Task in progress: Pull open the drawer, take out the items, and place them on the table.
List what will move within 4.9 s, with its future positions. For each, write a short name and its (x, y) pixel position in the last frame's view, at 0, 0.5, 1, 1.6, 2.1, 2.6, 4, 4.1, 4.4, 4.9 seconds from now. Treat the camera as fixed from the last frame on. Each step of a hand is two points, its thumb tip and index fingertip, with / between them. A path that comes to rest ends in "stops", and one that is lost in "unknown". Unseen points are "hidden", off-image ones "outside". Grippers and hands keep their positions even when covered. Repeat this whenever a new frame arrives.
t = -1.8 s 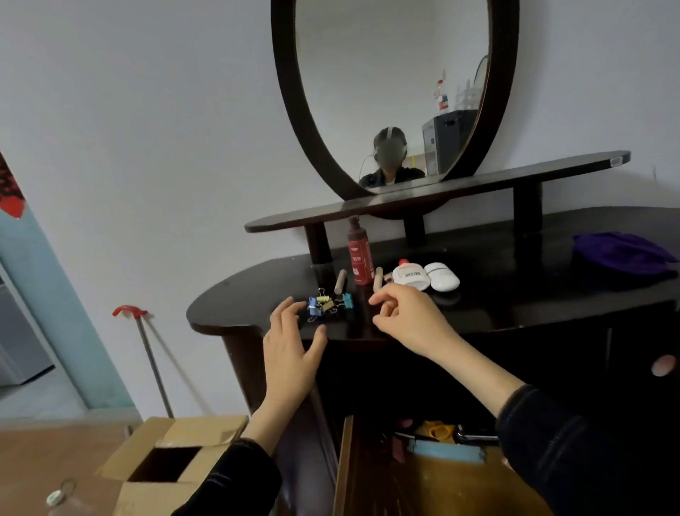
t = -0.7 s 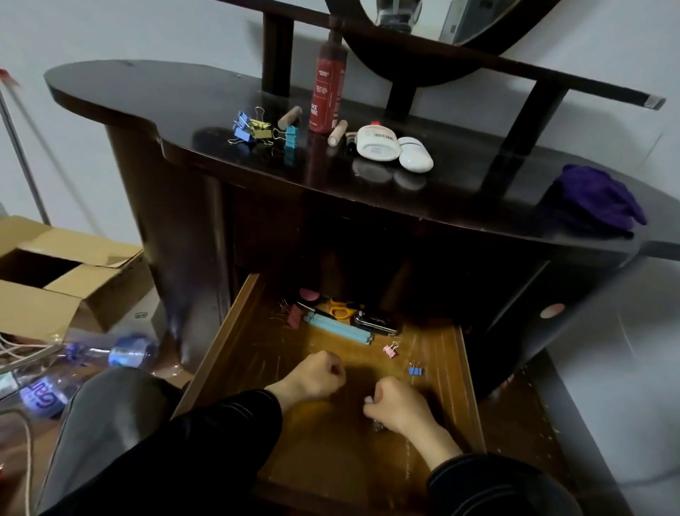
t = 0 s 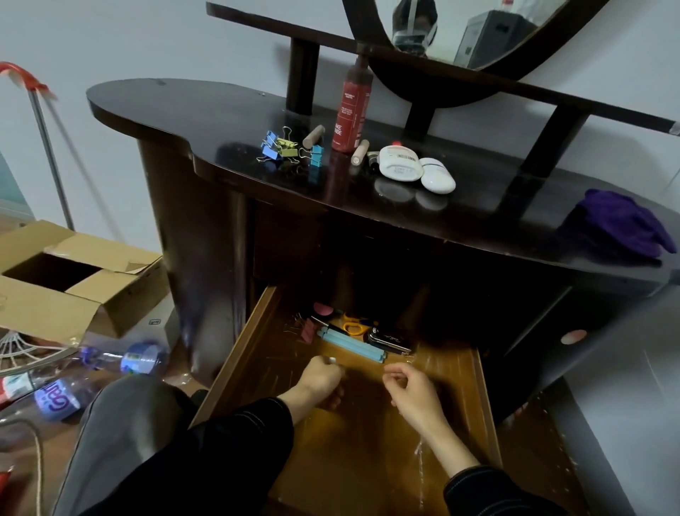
small clear bottle with white cap: (331, 363) (336, 359) (337, 358) (405, 198) (451, 151) (457, 145) (471, 164) stops
light blue utility knife: (352, 345) (343, 347) (377, 358) (542, 255) (501, 185) (467, 193) stops
left hand: (339, 371)/(340, 378) (345, 364)/(341, 373) (342, 366)/(338, 369) (419, 206)/(406, 233) (450, 159)/(429, 171) (449, 158)/(447, 158) (443, 178)/(443, 177) (439, 177)/(439, 178) (447, 202)/(445, 202) (355, 342)/(364, 339)
right hand: (385, 375)/(381, 367) (362, 361)/(362, 340) (380, 375)/(392, 372) (526, 288)/(541, 263) (502, 187)/(511, 193) (501, 164)/(490, 186) (478, 164)/(474, 169) (487, 173)/(484, 167) (516, 199)/(502, 203) (452, 353)/(442, 352)

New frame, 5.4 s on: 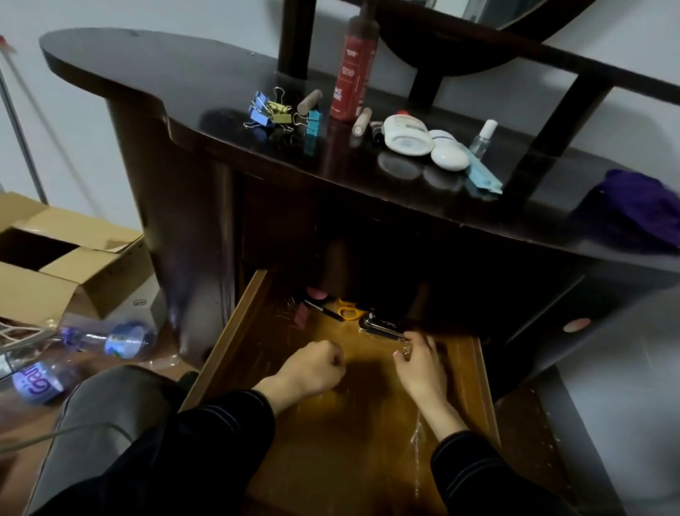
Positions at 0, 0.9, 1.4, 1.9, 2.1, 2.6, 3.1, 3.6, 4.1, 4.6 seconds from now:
black and silver stapler: (382, 328) (339, 363) (321, 356) (318, 357) (317, 354) (353, 334) (449, 126) (437, 141) (473, 148) (520, 127)
orange and blue scissors: (348, 311) (348, 311) (348, 311) (351, 337) (364, 335) (443, 336) (563, 210) (518, 158) (507, 173) (507, 173)
left hand: (339, 363)/(340, 373) (354, 349)/(354, 357) (331, 337)/(327, 340) (327, 334)/(324, 340) (325, 330)/(316, 335) (373, 332)/(367, 320) (484, 108)/(463, 127) (463, 106)/(449, 138) (489, 147)/(490, 137) (484, 118)/(467, 122)
right hand: (399, 349)/(407, 331) (342, 363)/(340, 354) (364, 325)/(370, 308) (362, 357)/(366, 349) (371, 353)/(375, 359) (447, 354)/(451, 359) (558, 239)/(569, 271) (526, 158)/(528, 196) (547, 123)/(525, 137) (544, 140)/(537, 144)

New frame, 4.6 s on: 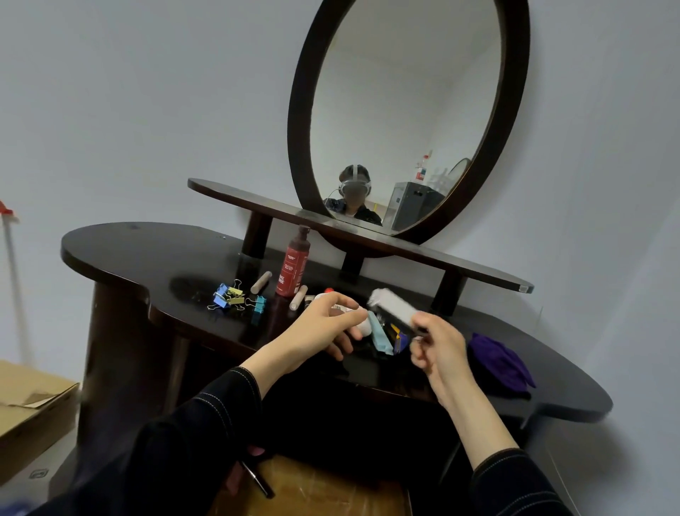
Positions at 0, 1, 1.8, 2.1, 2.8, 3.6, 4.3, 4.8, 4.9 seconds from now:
black and silver stapler: (397, 310) (424, 352) (428, 348) stops
black makeup brush: (256, 477) (256, 477) (256, 477) (256, 477) (240, 494) (223, 473) (235, 490) (352, 370) (378, 332)
round pink-topped compact: (255, 450) (255, 450) (255, 450) (255, 450) (255, 450) (258, 462) outside (423, 373) (436, 350)
left hand: (365, 311)/(359, 310) (347, 321)/(355, 330) outside outside (238, 488)/(239, 502) (211, 476)/(217, 490) (228, 497)/(229, 508) (361, 378)/(355, 386) (386, 337)/(380, 340)
right hand: (412, 319)/(408, 322) (440, 329)/(435, 350) (279, 483)/(278, 486) (253, 480)/(261, 472) outside (260, 486)/(250, 457) outside/(275, 513) (416, 381)/(420, 365) (433, 358)/(435, 349)

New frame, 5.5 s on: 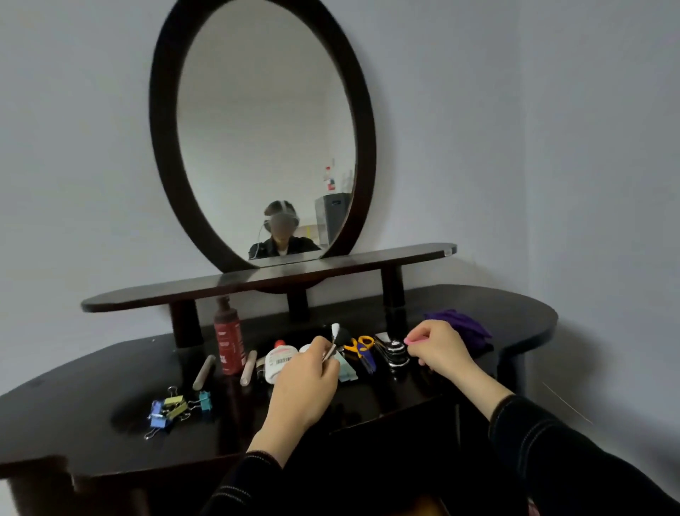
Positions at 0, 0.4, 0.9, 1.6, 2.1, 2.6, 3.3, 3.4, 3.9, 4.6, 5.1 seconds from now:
black makeup brush: (335, 345) (362, 341) (402, 327) hidden hidden hidden hidden hidden hidden hidden hidden
left hand: (329, 356)/(332, 361) (348, 355)/(359, 339) (327, 348)/(332, 344) (325, 360)/(326, 368) (315, 489)/(327, 452) outside outside outside outside outside outside
right hand: (409, 349)/(407, 343) (409, 320)/(405, 325) (397, 330)/(397, 320) (370, 348)/(375, 342) (391, 419)/(385, 408) outside outside outside outside outside outside

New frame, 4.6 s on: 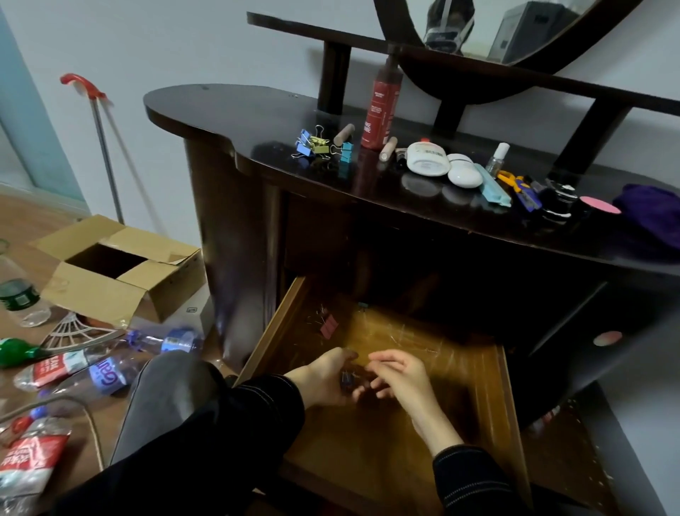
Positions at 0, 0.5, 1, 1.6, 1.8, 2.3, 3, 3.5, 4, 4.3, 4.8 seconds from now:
small teal binder clip: (362, 306) (360, 321) (358, 337) (343, 347) (338, 351) (322, 362) hidden hidden hidden hidden hidden
large pink binder clip: (328, 326) (328, 326) (328, 326) (328, 326) (336, 329) (356, 339) (351, 353) (372, 364) (408, 213) (378, 152) (385, 166)
left hand: (357, 358)/(363, 374) (323, 345)/(332, 347) (318, 342)/(335, 347) (313, 343)/(324, 345) (312, 342)/(323, 346) (322, 345)/(331, 348) (325, 341)/(332, 346) (326, 336)/(331, 345) (324, 211)/(323, 234) (333, 92)/(309, 124) (357, 136)/(344, 137)
right hand: (374, 366)/(370, 359) (367, 324)/(361, 298) (365, 333)/(358, 334) (328, 316)/(331, 299) (316, 316)/(322, 301) (346, 342)/(346, 331) (355, 347)/(355, 324) (363, 343)/(368, 356) (417, 166)/(399, 198) (391, 116)/(378, 146) (401, 129)/(395, 154)

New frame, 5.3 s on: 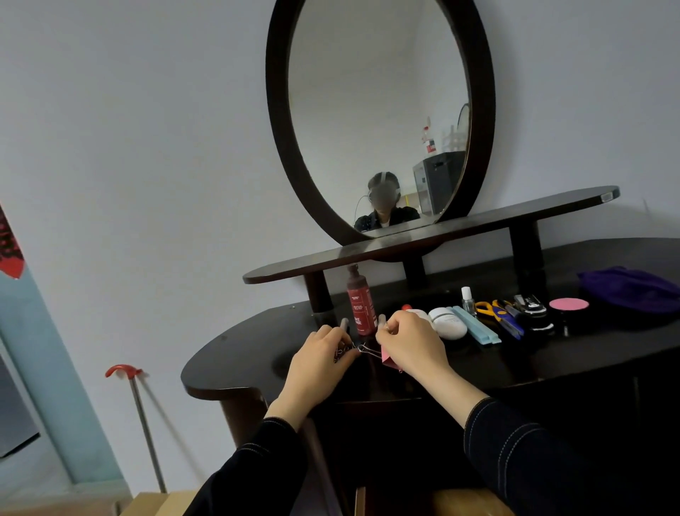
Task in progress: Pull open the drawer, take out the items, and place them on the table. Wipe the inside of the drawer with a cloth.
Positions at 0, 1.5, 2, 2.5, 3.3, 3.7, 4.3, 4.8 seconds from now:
large pink binder clip: (387, 356) (372, 360) (375, 354) stops
purple cloth: (631, 290) (631, 290) (631, 290) (631, 290) (635, 286) (601, 452) outside (433, 504)
left hand: (357, 347)/(350, 341) (343, 344)/(340, 337) (331, 359)/(333, 341) (498, 353)/(498, 353) (499, 358)/(509, 361) (571, 424)/(574, 408) outside/(407, 500) outside
right hand: (381, 325)/(388, 338) (365, 340)/(364, 336) (413, 343)/(404, 344) (570, 326)/(556, 328) (628, 285)/(641, 286) (579, 416)/(562, 406) outside outside/(433, 492)

